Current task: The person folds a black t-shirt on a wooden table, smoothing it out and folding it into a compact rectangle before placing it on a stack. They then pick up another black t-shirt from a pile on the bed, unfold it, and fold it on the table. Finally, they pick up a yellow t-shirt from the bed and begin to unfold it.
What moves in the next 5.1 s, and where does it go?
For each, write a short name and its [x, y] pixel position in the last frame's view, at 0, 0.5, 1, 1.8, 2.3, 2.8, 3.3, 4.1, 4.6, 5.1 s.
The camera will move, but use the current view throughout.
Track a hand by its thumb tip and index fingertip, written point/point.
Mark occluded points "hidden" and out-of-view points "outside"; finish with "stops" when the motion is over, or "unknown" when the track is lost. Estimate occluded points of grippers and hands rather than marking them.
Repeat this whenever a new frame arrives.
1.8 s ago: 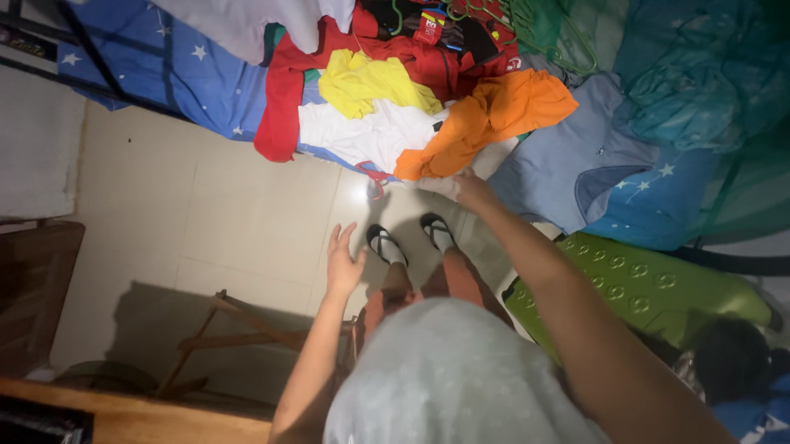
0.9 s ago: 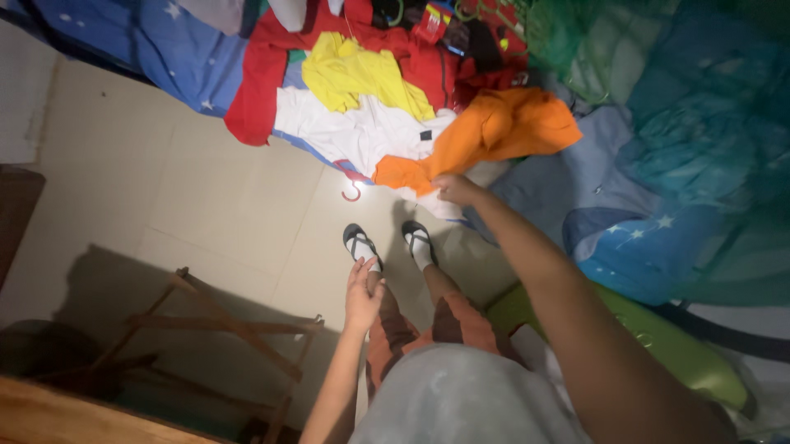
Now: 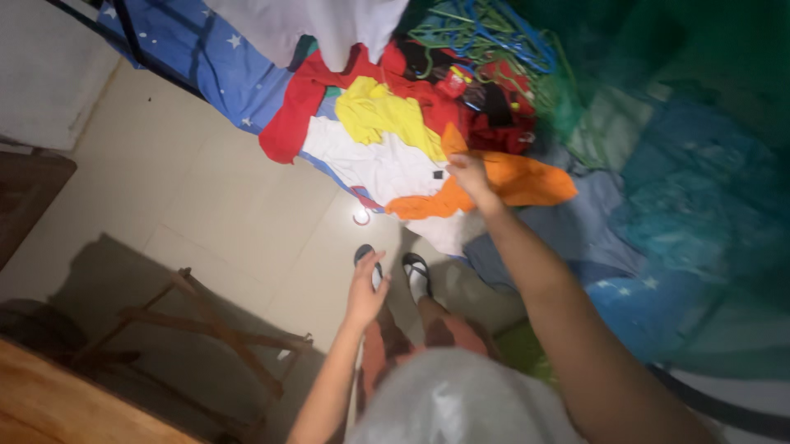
yellow t-shirt: [385, 116] [378, 112] [425, 93] [532, 246] [355, 348] outside outside outside outside outside
left hand: [387, 280]/[380, 253] [364, 275]/[359, 257] [380, 273]/[376, 249] [456, 268]/[452, 253] [313, 339]/[318, 307] outside outside outside outside outside
right hand: [442, 164]/[446, 153] [407, 148]/[414, 137] [519, 97]/[513, 95] [717, 298]/[721, 202] [394, 373]/[358, 329] [268, 443]/[249, 439] outside outside outside outside

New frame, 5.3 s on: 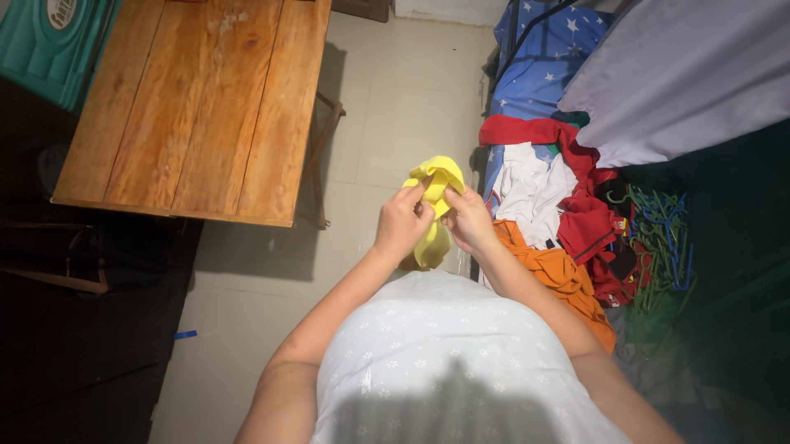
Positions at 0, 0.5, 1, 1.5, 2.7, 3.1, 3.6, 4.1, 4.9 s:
yellow t-shirt: [434, 197] [423, 210] [466, 197] [415, 214] [437, 196] [462, 187] [444, 203] [420, 197] [469, 213]
left hand: [429, 203]/[426, 188] [394, 182]/[389, 170] [382, 210]/[381, 204] [411, 200]/[415, 175] [411, 178]/[405, 144] [437, 180]/[422, 163] [373, 148]/[403, 146] [403, 150]/[420, 148] [436, 199]/[442, 187]
right hand: [449, 191]/[436, 180] [473, 172]/[455, 169] [559, 115]/[530, 113] [446, 183]/[433, 177] [473, 155]/[453, 152] [497, 145]/[465, 140] [525, 165]/[511, 163] [458, 177]/[451, 182] [506, 157]/[485, 159]

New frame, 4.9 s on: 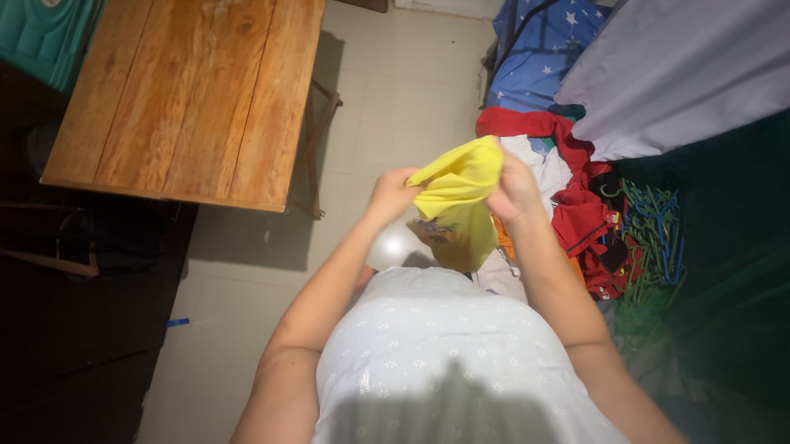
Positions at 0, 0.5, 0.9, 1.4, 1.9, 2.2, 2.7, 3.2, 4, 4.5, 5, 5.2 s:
yellow t-shirt: [459, 197] [436, 188] [419, 186] [433, 197] [449, 198] [408, 177] [446, 169] [450, 162] [440, 190] [421, 197] [453, 186] [449, 193]
left hand: [427, 184]/[433, 172] [417, 150]/[433, 147] [404, 150]/[417, 152] [426, 202]/[421, 190] [419, 181]/[425, 182] [437, 162]/[444, 161] [440, 184]/[423, 152] [449, 192]/[434, 167] [411, 139]/[425, 135] [394, 141]/[380, 121] [414, 174]/[422, 167] [413, 146]/[432, 148]
right hand: [497, 141]/[476, 144] [469, 170]/[469, 161] [436, 178]/[432, 185] [452, 131]/[444, 136] [489, 131]/[514, 100] [449, 172]/[443, 157] [473, 135]/[463, 140] [505, 136]/[493, 138] [447, 185]/[464, 144] [463, 151]/[445, 149] [477, 134]/[461, 136] [473, 148]/[479, 142]

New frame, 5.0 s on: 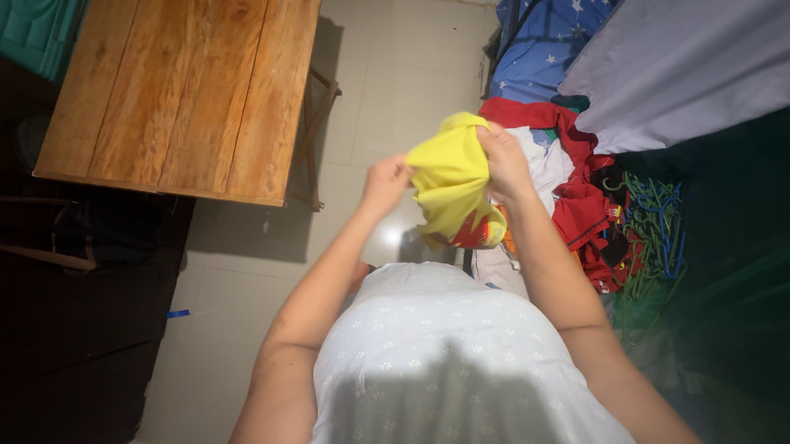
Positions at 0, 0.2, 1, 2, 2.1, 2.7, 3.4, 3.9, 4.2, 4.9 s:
yellow t-shirt: [453, 181] [449, 188] [416, 188] [419, 190] [419, 190] [429, 178] [417, 178] [367, 189] [339, 205] [318, 206]
left hand: [413, 168]/[421, 161] [413, 140]/[432, 142] [414, 192]/[411, 169] [416, 131]/[426, 131] [418, 137]/[421, 132] [333, 184]/[334, 170] [313, 218]/[309, 205] [266, 227]/[265, 220] [224, 262]/[216, 253] [179, 267]/[183, 263]
right hand: [479, 128]/[462, 129] [475, 142]/[480, 136] [451, 137]/[436, 139] [431, 207]/[434, 169] [442, 171]/[440, 158] [505, 120]/[492, 107] [517, 110]/[514, 105] [477, 120]/[464, 112] [452, 129]/[447, 112] [442, 120]/[433, 108]

